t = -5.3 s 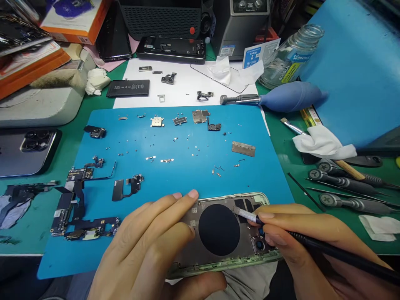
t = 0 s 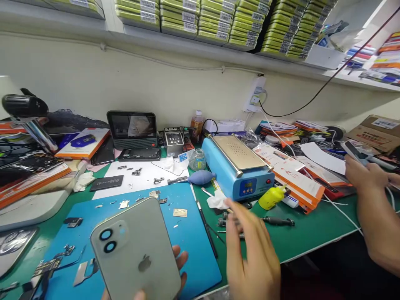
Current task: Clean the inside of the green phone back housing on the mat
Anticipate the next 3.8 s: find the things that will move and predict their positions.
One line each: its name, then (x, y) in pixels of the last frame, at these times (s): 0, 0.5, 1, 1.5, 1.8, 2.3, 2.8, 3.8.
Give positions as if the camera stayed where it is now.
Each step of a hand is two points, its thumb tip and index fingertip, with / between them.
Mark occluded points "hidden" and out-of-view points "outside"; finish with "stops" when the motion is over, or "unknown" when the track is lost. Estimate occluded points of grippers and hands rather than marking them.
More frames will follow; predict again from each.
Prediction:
crumpled white wipe: (217, 201) (211, 200) (210, 201) (209, 202) (212, 206) (217, 213) (222, 215) (235, 220)
right hand: (214, 223)/(210, 205) (205, 192)/(210, 182) unknown

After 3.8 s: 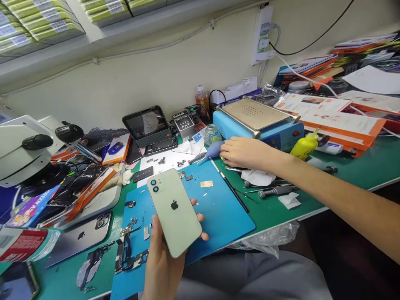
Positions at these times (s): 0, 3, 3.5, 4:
green phone back housing: (174, 211) hidden hidden (162, 237)
yellow lighter: hidden (202, 263) (198, 266) (203, 253)
right hand: (221, 165)/(221, 158) (200, 249)/(196, 256) (199, 251)/(194, 259) (201, 248)/(199, 257)

